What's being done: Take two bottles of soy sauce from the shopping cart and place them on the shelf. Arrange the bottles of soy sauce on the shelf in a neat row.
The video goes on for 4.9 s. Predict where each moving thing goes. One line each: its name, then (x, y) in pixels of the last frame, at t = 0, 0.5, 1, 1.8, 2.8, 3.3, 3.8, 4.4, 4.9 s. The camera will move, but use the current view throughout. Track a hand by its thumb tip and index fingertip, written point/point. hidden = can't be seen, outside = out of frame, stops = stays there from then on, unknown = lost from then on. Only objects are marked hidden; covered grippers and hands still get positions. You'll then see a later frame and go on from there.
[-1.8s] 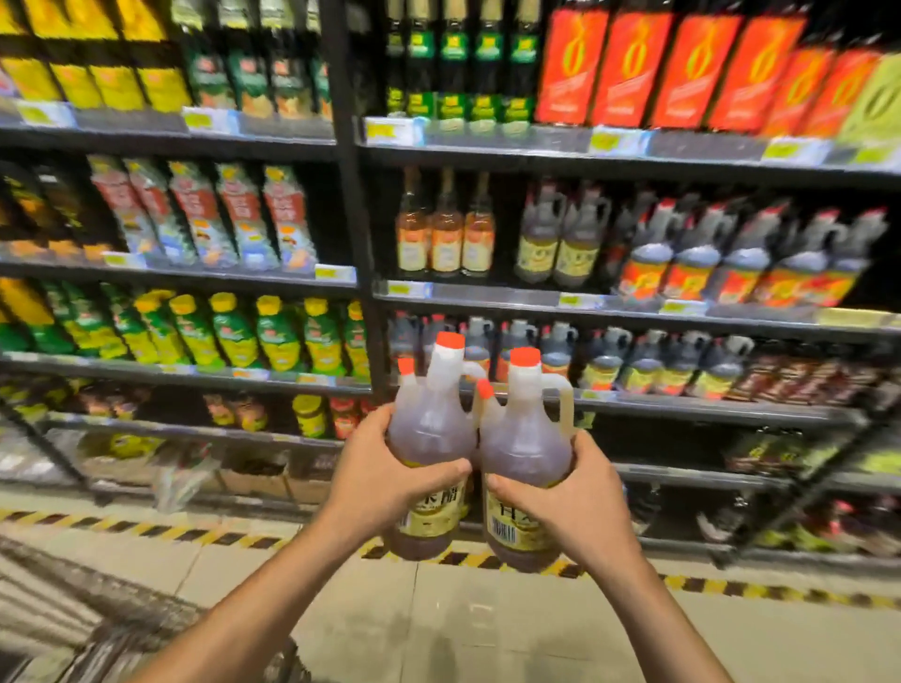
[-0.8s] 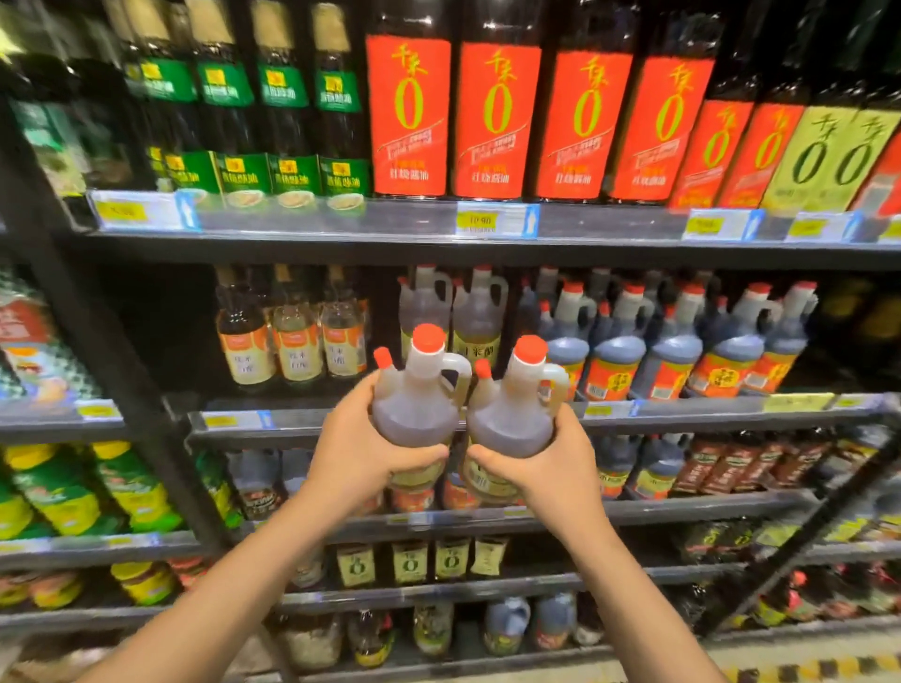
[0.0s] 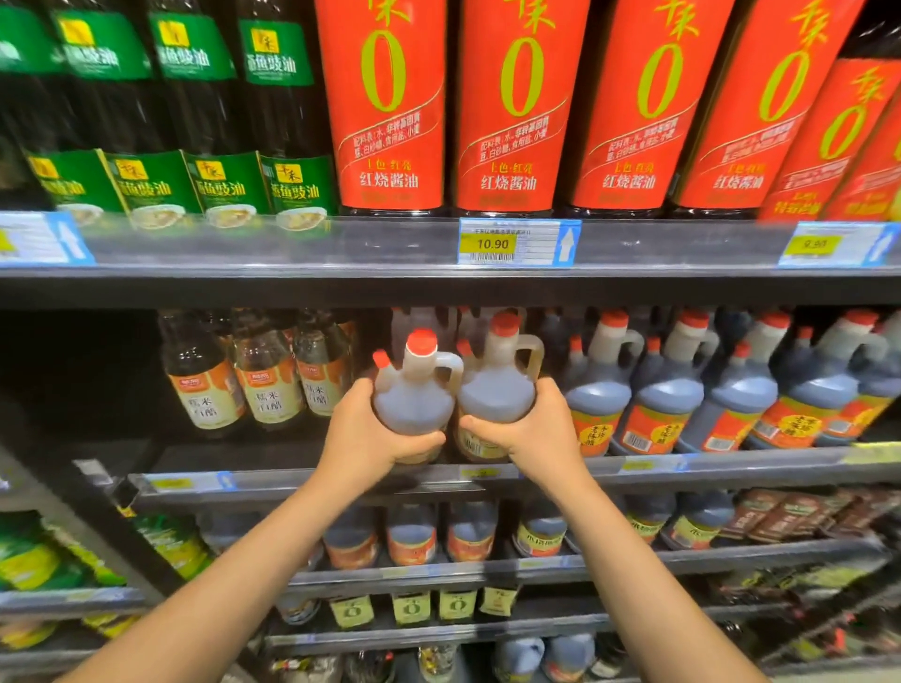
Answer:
left hand: (442, 438)/(396, 403) (429, 454)/(386, 416) (427, 454)/(375, 435) (430, 453)/(384, 434) (501, 528)/(463, 480) (607, 538)/(571, 484) (610, 455)/(557, 400) (615, 442)/(563, 424) (612, 443)/(559, 424)
right hand: (463, 421)/(511, 387) (454, 447)/(502, 413) (457, 450)/(506, 422) (457, 451)/(502, 424) (571, 520)/(589, 481) (694, 548)/(702, 503) (674, 461)/(695, 428) (649, 447)/(674, 426) (642, 442)/(680, 417)

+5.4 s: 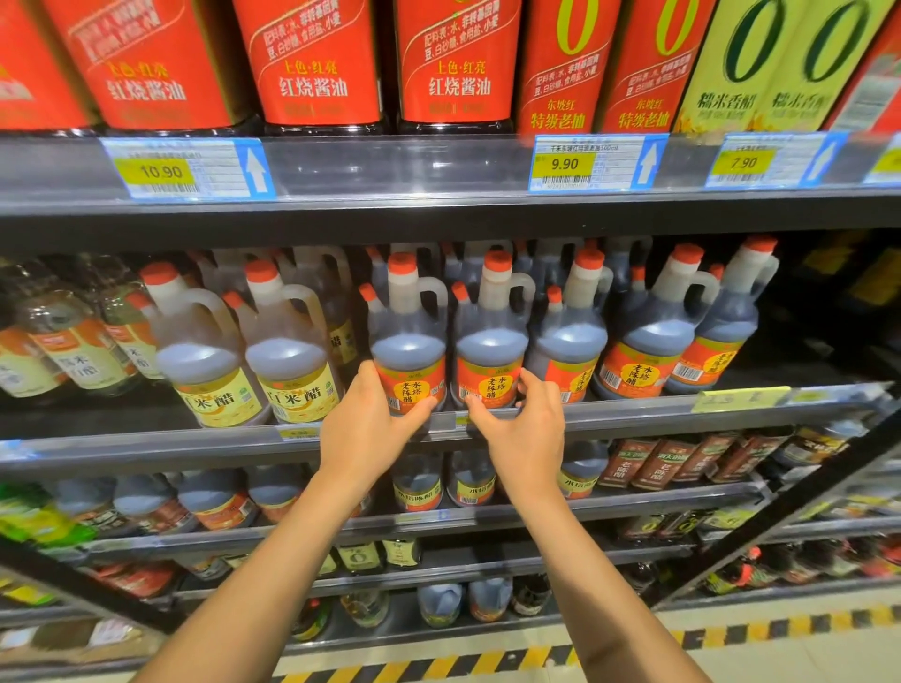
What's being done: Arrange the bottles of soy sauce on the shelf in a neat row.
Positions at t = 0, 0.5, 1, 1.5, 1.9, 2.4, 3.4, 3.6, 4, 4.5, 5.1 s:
dark jug with orange label: (570, 334) (570, 334) (570, 334) (570, 334) (572, 334) (577, 332) (584, 333) (583, 333) (590, 330) (588, 332) (602, 330)
left hand: (434, 396)/(385, 385) (435, 400)/(390, 381) (480, 433)/(440, 417) (590, 392)/(571, 339) (593, 390)/(588, 318) (601, 383)/(602, 312) (591, 390)/(596, 317) (583, 391)/(598, 319) (593, 394)/(600, 322) (592, 387)/(597, 322) (597, 389)/(606, 320)
right hand: (472, 394)/(515, 373) (483, 400)/(519, 372) (583, 437)/(592, 410) (656, 395)/(684, 366) (623, 374)/(673, 348) (631, 375)/(674, 342) (615, 385)/(689, 345) (618, 381)/(687, 345) (622, 383)/(683, 343) (622, 382)/(678, 343) (634, 384)/(680, 344)

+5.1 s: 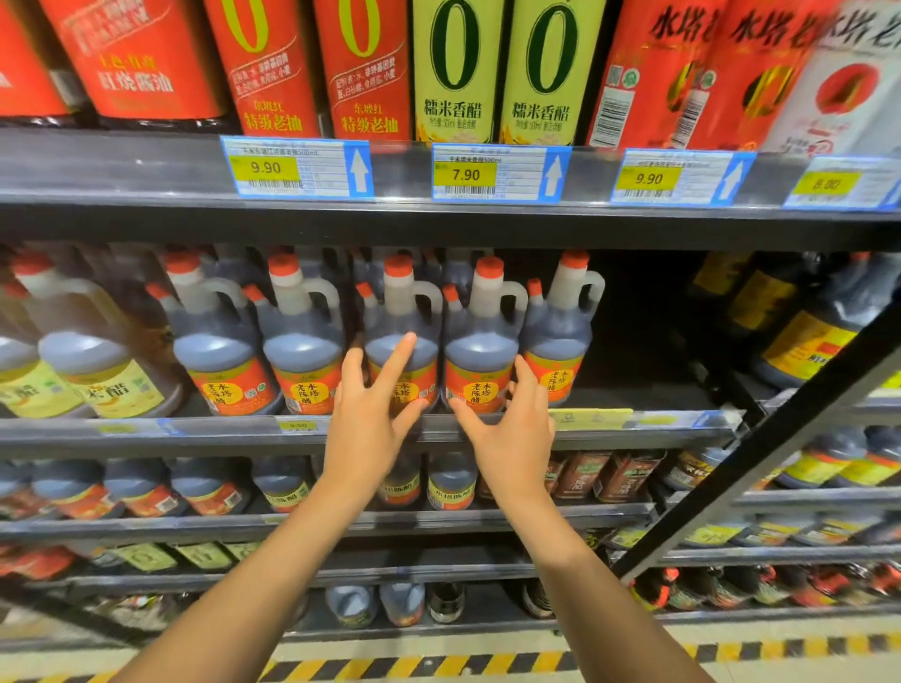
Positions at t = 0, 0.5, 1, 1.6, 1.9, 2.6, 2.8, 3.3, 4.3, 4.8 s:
dark jug with orange label: (401, 339) (406, 345) (407, 343) (412, 343) (411, 344) (405, 345) (407, 344) (429, 360) hidden hidden
dark jug with orange label: (558, 334) (558, 334) (558, 334) (560, 342) (563, 343) (561, 343) (564, 343) (586, 354) hidden hidden
left hand: (420, 400)/(408, 330) (420, 402)/(404, 331) (418, 412)/(399, 346) (423, 408)/(399, 344) (422, 407)/(394, 345) (417, 416)/(394, 348) (412, 418)/(396, 348) (569, 475)/(534, 435) outside outside
right hand: (456, 397)/(515, 358) (458, 397)/(513, 361) (513, 407)/(549, 379) (524, 389)/(577, 366) (525, 394)/(584, 369) (524, 394)/(583, 372) (527, 398)/(583, 378) (688, 480)/(712, 448) outside outside

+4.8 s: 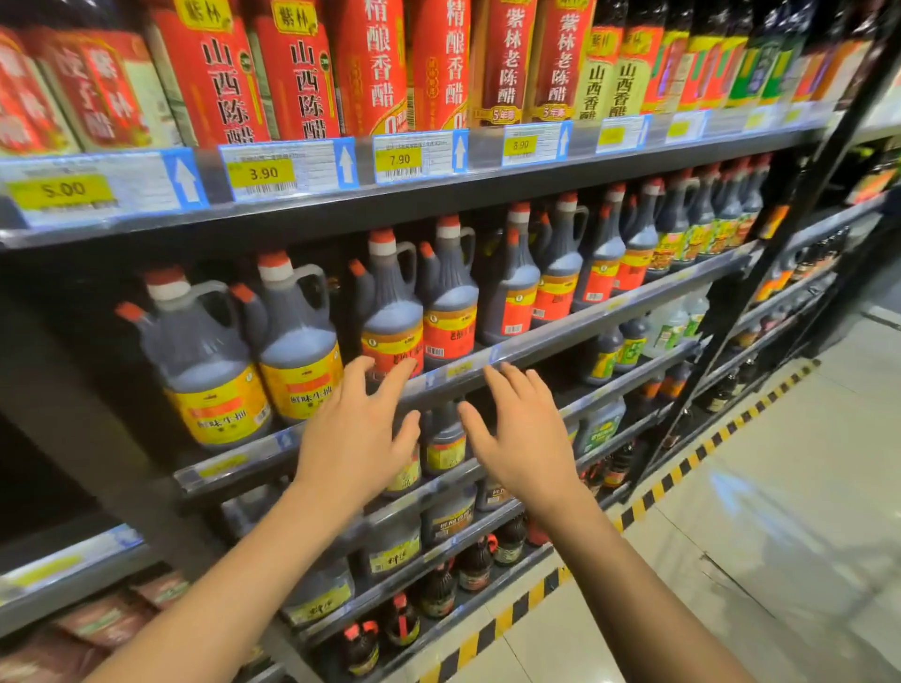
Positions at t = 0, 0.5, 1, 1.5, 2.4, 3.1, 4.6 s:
left hand: (412, 414)/(403, 358) (423, 372)/(403, 310) (428, 360)/(393, 300) (415, 360)/(387, 297) (416, 362)/(383, 300) (419, 369)/(389, 305) (541, 322)/(533, 259)
right hand: (464, 401)/(491, 366) (461, 350)/(483, 292) (444, 347)/(475, 275) (443, 345)/(476, 278) (444, 346)/(482, 282) (471, 350)/(485, 292) (572, 295)/(578, 272)

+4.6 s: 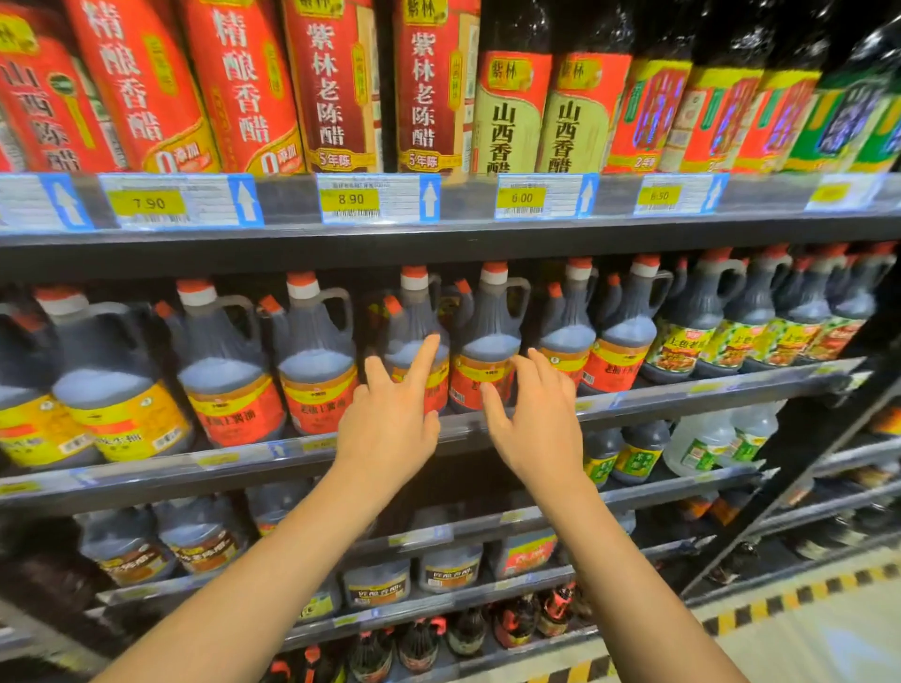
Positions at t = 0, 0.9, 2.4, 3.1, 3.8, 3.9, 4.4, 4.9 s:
soy sauce jug with red and yellow label: (417, 348) (408, 346) (419, 348) (421, 347) (439, 351) stops
left hand: (434, 412)/(429, 334) (441, 399)/(406, 334) (439, 404)/(406, 333) (434, 409)/(409, 339) (593, 421)/(578, 364) (599, 411)/(593, 351) (591, 384)/(578, 321) (588, 380)/(567, 325)
right hand: (486, 388)/(513, 358) (465, 388)/(505, 336) (479, 398)/(512, 341) (507, 411)/(518, 374) (633, 417)/(635, 381) (640, 411)/(643, 373) (611, 381)/(641, 325) (605, 379)/(642, 320)

